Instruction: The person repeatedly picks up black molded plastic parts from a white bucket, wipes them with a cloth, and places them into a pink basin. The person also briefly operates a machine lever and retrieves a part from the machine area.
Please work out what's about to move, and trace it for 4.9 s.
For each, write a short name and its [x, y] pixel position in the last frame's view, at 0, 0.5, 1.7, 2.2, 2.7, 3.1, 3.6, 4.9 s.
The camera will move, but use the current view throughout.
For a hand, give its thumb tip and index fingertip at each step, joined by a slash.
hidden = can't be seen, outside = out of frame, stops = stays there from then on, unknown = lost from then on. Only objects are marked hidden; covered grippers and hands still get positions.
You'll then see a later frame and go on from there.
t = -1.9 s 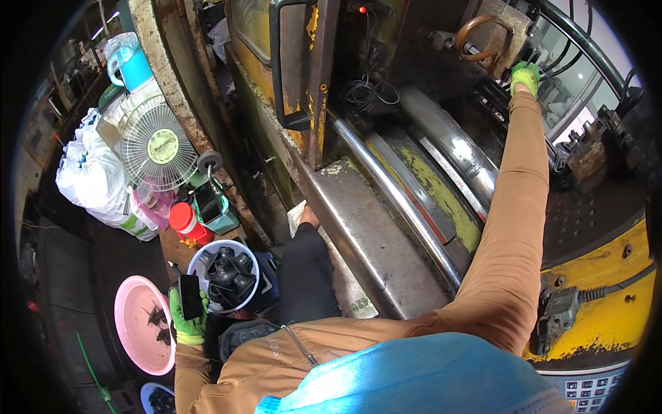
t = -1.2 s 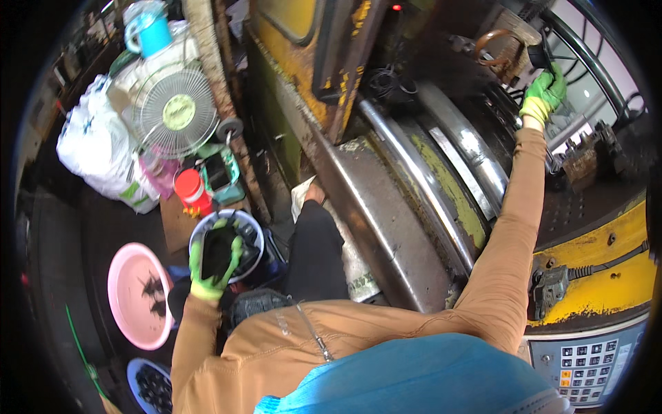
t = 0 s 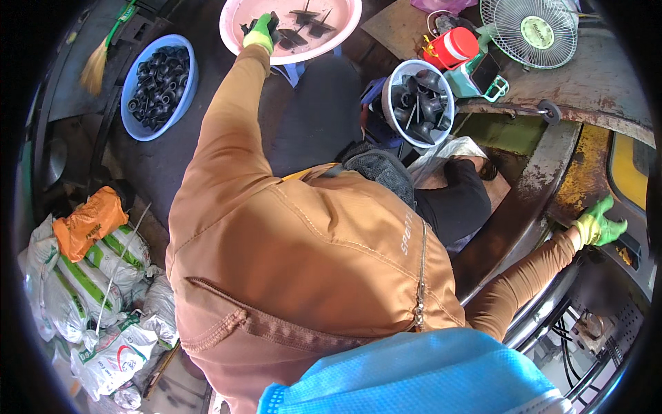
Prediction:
black plastic horn part: [268, 25] [282, 14] [372, 125] stops
black plastic horn part: [254, 29] hidden [286, 24] stops
yellow sliding machine door with window: [618, 188] [613, 189] [582, 326] [556, 306] stops
left hand: [266, 14]/[268, 19] [288, 8]/[303, 1] [379, 114]/[385, 122] [373, 117]/[373, 124] [374, 120]/[374, 127] [374, 119]/[375, 128] [373, 120]/[375, 129] [377, 110]/[383, 126]
right hand: [611, 201]/[622, 225] [612, 212]/[612, 218] [555, 336]/[562, 352] [550, 340]/[559, 351] [553, 344]/[558, 362] stops

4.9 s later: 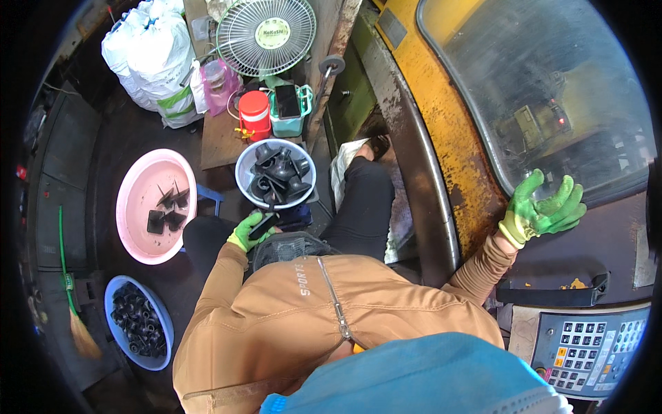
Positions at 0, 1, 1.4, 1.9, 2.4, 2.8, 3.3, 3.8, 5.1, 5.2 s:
black plastic horn part: [263, 225] [287, 184] [293, 178] [290, 187] [290, 190] [293, 184] [289, 195] [292, 208] [297, 188] [294, 176]
left hand: [256, 212]/[272, 216] [299, 194]/[286, 162] [307, 188]/[295, 157] [307, 197]/[301, 167] [298, 205]/[304, 177] [304, 199]/[306, 170] [302, 211]/[305, 178] [294, 233]/[316, 200] [309, 209]/[313, 180] [313, 193]/[307, 162]
right hand: [542, 169]/[567, 176] [345, 140]/[333, 137] [302, 201]/[295, 185] [282, 203]/[279, 173] [291, 209]/[278, 183] [287, 198]/[288, 166] [288, 214]/[272, 192] [294, 228]/[277, 200] [301, 202]/[292, 178] [296, 190]/[293, 163]

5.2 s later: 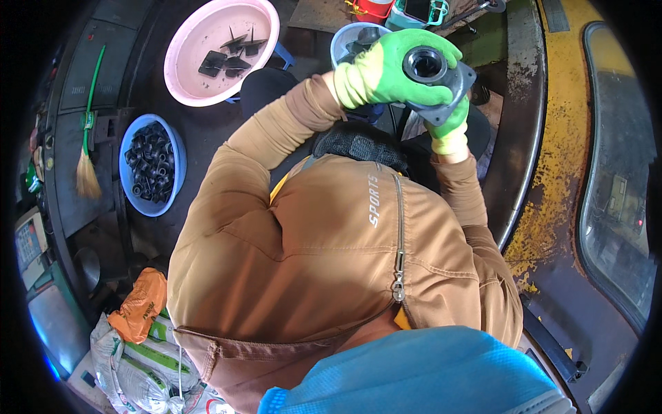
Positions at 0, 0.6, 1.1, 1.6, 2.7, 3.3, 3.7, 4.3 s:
black plastic horn part: [432, 75] [434, 87] [413, 107] [429, 79] [337, 5] [221, 105] [172, 164] hidden
small dark trimming knife: hidden hidden hidden hidden [448, 74] [435, 70] [438, 71] [454, 81]
left hand: [443, 103]/[455, 70] [442, 110]/[454, 76] [400, 136]/[439, 121] [440, 98]/[443, 63] [373, 23]/[366, 1] [239, 107]/[231, 99] [175, 165]/[175, 160] [323, 49]/[329, 39]
right hand: [414, 88]/[424, 60] [405, 109]/[410, 74] [391, 113]/[394, 83] [403, 80]/[418, 55] [457, 45]/[439, 51] [434, 48]/[426, 46] [439, 53]/[425, 52] [459, 67]/[447, 59]

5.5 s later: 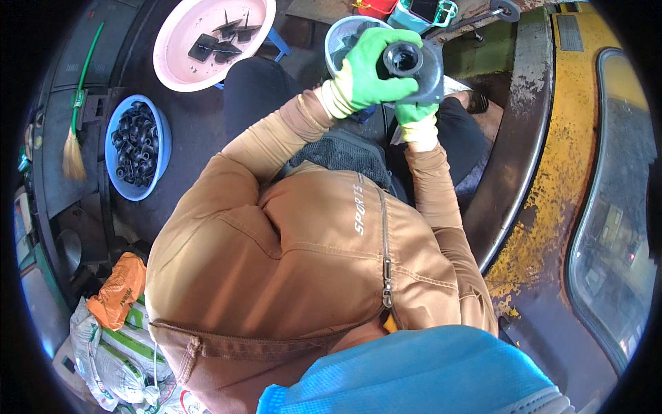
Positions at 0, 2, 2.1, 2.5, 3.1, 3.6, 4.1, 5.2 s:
black plastic horn part: [412, 68] [416, 103] [415, 104] [396, 117] [418, 87] [408, 103] [422, 88] [343, 10]
left hand: [412, 86]/[413, 42] [422, 122]/[437, 95] [420, 124]/[436, 98] [388, 143]/[422, 127] [434, 112]/[438, 72] [411, 126]/[433, 99] [438, 112]/[447, 74] [366, 27]/[371, 5]
right hand: [392, 77]/[410, 52] [402, 118]/[400, 80] [408, 113]/[399, 79] [392, 122]/[383, 95] [392, 82]/[400, 54] [384, 122]/[387, 79] [398, 83]/[403, 52] [422, 57]/[410, 59]

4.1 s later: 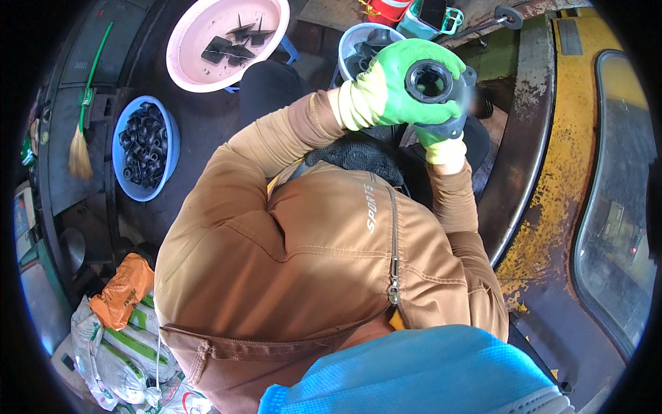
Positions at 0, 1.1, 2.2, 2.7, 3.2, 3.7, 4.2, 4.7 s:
black plastic horn part: [437, 91] [361, 17] [212, 135] hidden hidden hidden hidden hidden
black plastic horn part: hidden hidden hidden hidden hidden [392, 68] [414, 62] [424, 84]
small dark trimming knife: hidden [433, 94] [432, 83] [445, 90] [452, 93] [431, 81] hidden hidden
left hand: [451, 113]/[459, 78] [383, 34]/[387, 13] [220, 144]/[206, 134] [158, 93]/[162, 84] [389, 67]/[386, 56] [387, 77]/[382, 61] [416, 82]/[416, 38] [433, 100]/[435, 66]
right hand: [414, 87]/[418, 58] [433, 64]/[420, 65] [436, 53]/[420, 57] [451, 61]/[435, 62] [464, 71]/[448, 69] [438, 63]/[424, 66] [406, 83]/[412, 64] [402, 90]/[409, 66]

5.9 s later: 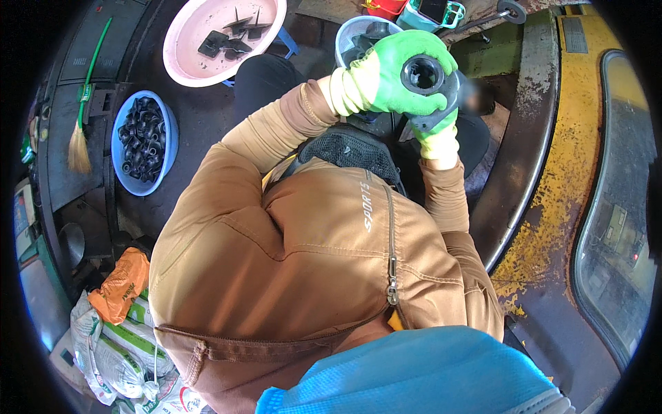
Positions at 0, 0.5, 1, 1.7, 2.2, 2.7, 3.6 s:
black plastic horn part: [427, 85] [416, 105] [430, 77] [429, 92] [446, 81] [434, 86] [444, 80]
left hand: [435, 101]/[448, 72] [411, 131]/[439, 111] [443, 104]/[453, 62] [433, 115]/[449, 88] [431, 83]/[439, 33] [438, 104]/[453, 74] [416, 82]/[446, 15]
right hand: [400, 85]/[417, 55] [399, 139]/[398, 96] [401, 78]/[421, 52] [397, 112]/[406, 70] [400, 87]/[423, 55] [398, 92]/[416, 57] [401, 86]/[417, 55]

